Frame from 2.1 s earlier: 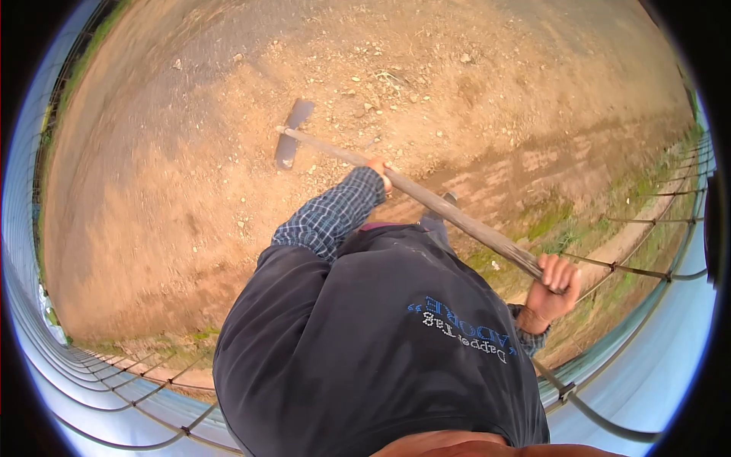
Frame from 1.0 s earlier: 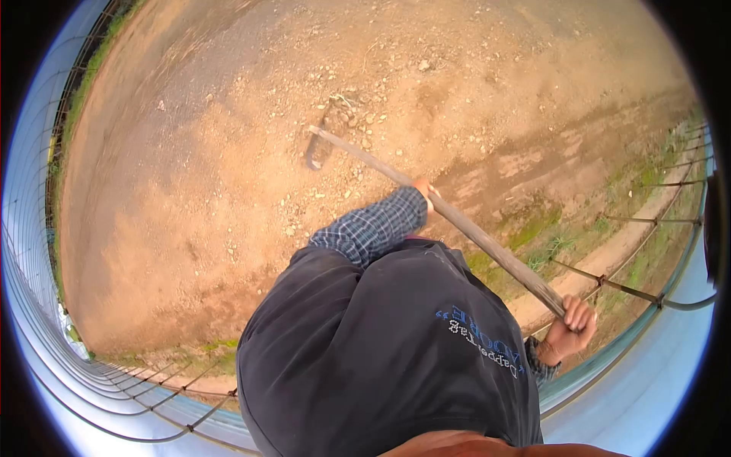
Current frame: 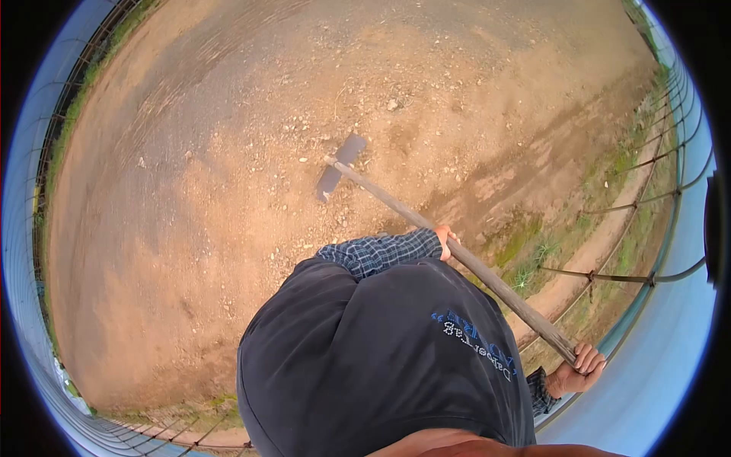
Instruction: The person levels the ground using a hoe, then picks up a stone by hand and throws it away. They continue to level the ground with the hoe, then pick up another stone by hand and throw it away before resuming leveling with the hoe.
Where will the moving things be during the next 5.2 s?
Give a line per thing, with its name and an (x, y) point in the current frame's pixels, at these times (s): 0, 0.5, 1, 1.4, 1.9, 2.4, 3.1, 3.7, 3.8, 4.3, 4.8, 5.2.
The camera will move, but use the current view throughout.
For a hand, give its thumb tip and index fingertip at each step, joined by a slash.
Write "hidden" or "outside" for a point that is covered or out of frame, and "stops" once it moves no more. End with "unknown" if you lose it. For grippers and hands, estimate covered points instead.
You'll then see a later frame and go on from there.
wooden-handled hoe: (427, 225) (413, 198) (453, 223) (442, 194) (486, 177) (452, 212) (399, 257) (405, 250) (416, 242) (535, 174) (518, 166) (553, 165)
left hand: (448, 230)/(445, 228) (405, 183)/(404, 184) (471, 228)/(471, 230) (414, 183)/(414, 185) (488, 177)/(488, 178) (426, 205)/(428, 206) (388, 242)/(388, 246) (368, 244)/(368, 249) (380, 235)/(381, 240) (500, 177)/(501, 180) (465, 172)/(465, 175) (528, 166)/(526, 167)
right hand: (603, 357)/(588, 369) (553, 311)/(538, 322) (621, 349)/(607, 361) (590, 236)/(583, 250) (649, 177)/(648, 193) (604, 163)/(604, 179) (568, 187)/(568, 207) (549, 185)/(551, 202) (562, 178)/(563, 194) (643, 139)/(643, 152) (621, 142)/(621, 154) (667, 158)/(666, 170)

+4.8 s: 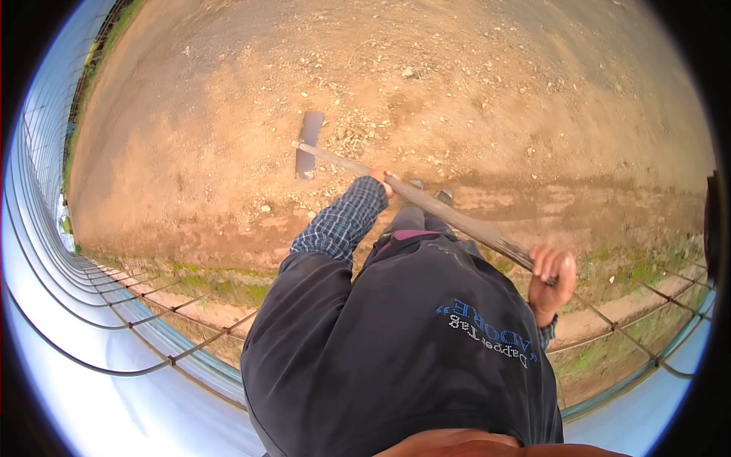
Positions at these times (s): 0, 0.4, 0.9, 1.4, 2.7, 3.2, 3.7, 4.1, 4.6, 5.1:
wooden-handled hoe: (410, 193) (459, 219) (425, 194) (479, 219) (518, 168) (586, 212) (560, 192) (580, 194) (606, 198) (653, 226)
left hand: (390, 170)/(387, 173) (459, 201)/(456, 201) (419, 175)/(417, 176) (477, 194)/(476, 196) (492, 145)/(492, 147) (557, 194)/(557, 197) (517, 175)/(516, 178) (549, 177)/(549, 180) (563, 178)/(564, 180) (626, 210)/(625, 212)
right hand: (575, 261)/(563, 277) (636, 349)/(619, 360) (585, 321)/(567, 334) (600, 401)/(581, 403) (635, 290)/(623, 299) (691, 275)/(683, 286) (673, 235)/(667, 247) (697, 254)/(690, 266) (692, 255)/(686, 265) unknown

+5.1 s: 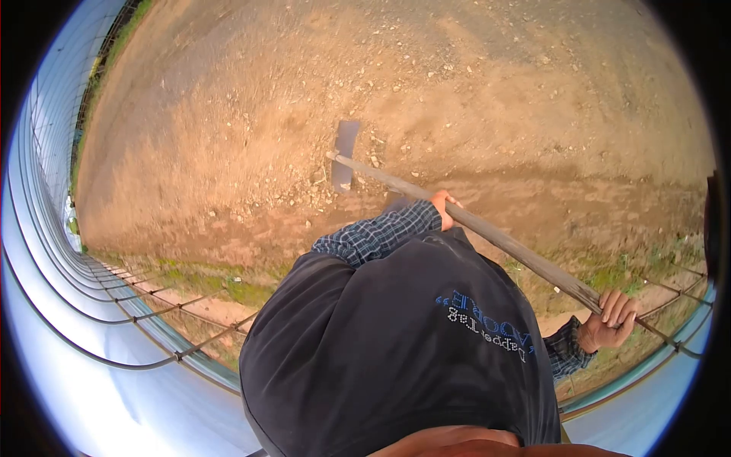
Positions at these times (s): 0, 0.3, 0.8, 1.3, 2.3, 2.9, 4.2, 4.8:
wooden-handled hoe: (455, 211) (411, 180) (471, 177) (378, 161) (450, 145) (452, 116) (503, 171) (514, 140)
left hand: (449, 196)/(446, 198) (392, 162)/(389, 165) (493, 178)/(492, 182) (352, 158)/(353, 161) (446, 136)/(445, 139) (440, 101)/(439, 103) (510, 193)/(509, 193) (503, 128)/(502, 130)
right hand: (634, 308)/(619, 321) (578, 245)/(566, 260) (665, 307)/(652, 323) (517, 132)/(513, 150) (621, 256)/(605, 267) (571, 243)/(556, 251) (568, 406)/(552, 408) (621, 300)/(608, 307)

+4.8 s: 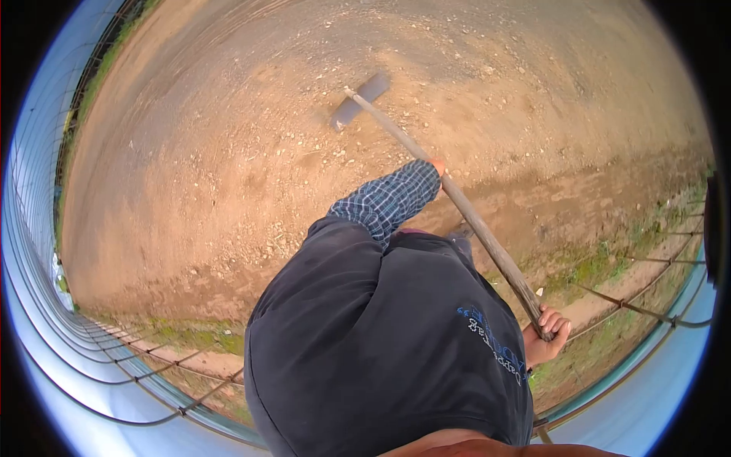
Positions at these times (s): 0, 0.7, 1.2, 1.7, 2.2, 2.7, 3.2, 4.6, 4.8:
wooden-handled hoe: (445, 183) (487, 207) (534, 215) (511, 197) (612, 195) (585, 178) (582, 139) (622, 165) (625, 163)
left hand: (442, 164)/(442, 166) (450, 188)/(451, 190) (512, 201)/(513, 203) (462, 180)/(462, 182) (583, 188)/(582, 188) (537, 171)/(537, 172) (531, 121)/(531, 125) (609, 179)/(606, 180) (599, 154)/(597, 155)
right hand: (574, 326)/(559, 335) (633, 252)/(626, 266) (683, 271)/(675, 286) (653, 224)/(647, 239) (705, 240)/(701, 252) (680, 223)/(676, 232) (672, 197)/(669, 206) (698, 286)/(693, 292) (695, 258)/(690, 263)

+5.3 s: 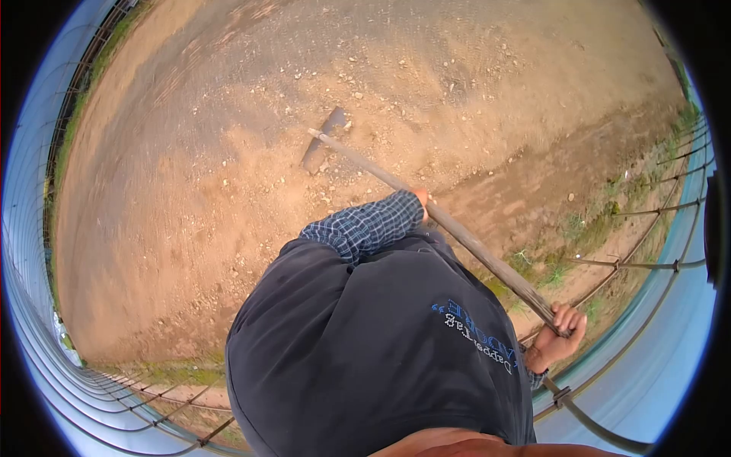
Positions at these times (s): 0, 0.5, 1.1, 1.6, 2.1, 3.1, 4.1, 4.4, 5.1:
wooden-handled hoe: (432, 209) (447, 197) (481, 204) (384, 226) (491, 180) (536, 149) (480, 91) (512, 114) (499, 118)
left hand: (424, 191)/(424, 192) (423, 183)/(423, 186) (476, 191)/(473, 194) (345, 217)/(347, 219) (436, 176)/(441, 177) (493, 148)/(494, 150) (448, 91)/(449, 96) (508, 132)/(513, 136) (478, 116)/(481, 125)
right hand: (587, 316)/(573, 328) (616, 235)/(609, 249) (667, 212)/(661, 231) (530, 187)/(529, 204) (633, 162)/(629, 176) (631, 183)/(636, 174) (576, 155)/(578, 149) (625, 204)/(629, 200) (597, 190)/(595, 190)

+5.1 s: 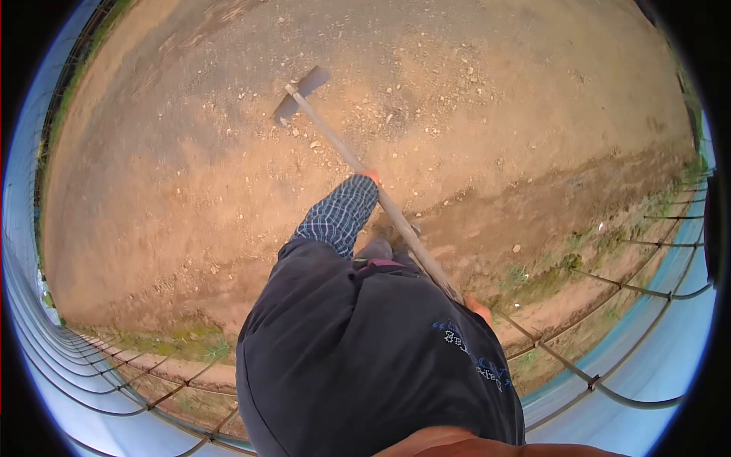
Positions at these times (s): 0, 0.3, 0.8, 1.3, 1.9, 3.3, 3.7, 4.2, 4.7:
wooden-handled hoe: (378, 193) (409, 212) (414, 176) (517, 221) (475, 197) (469, 209) (454, 226) (492, 220) (584, 221)
left hand: (377, 174)/(380, 184) (418, 208)/(421, 212) (406, 159)/(406, 161) (517, 223)/(516, 223) (463, 195)/(465, 196) (447, 190)/(450, 190) (431, 206)/(432, 208) (464, 202)/(465, 203) (561, 207)/(561, 209)
right hand: (462, 311)/(466, 306) (499, 364)/(505, 361) (492, 304)/(497, 295) (598, 346)/(603, 337) (590, 286)/(593, 278) (598, 264)/(598, 250) (585, 259)/(583, 245) (609, 265)/(609, 253) (662, 266)/(663, 258)

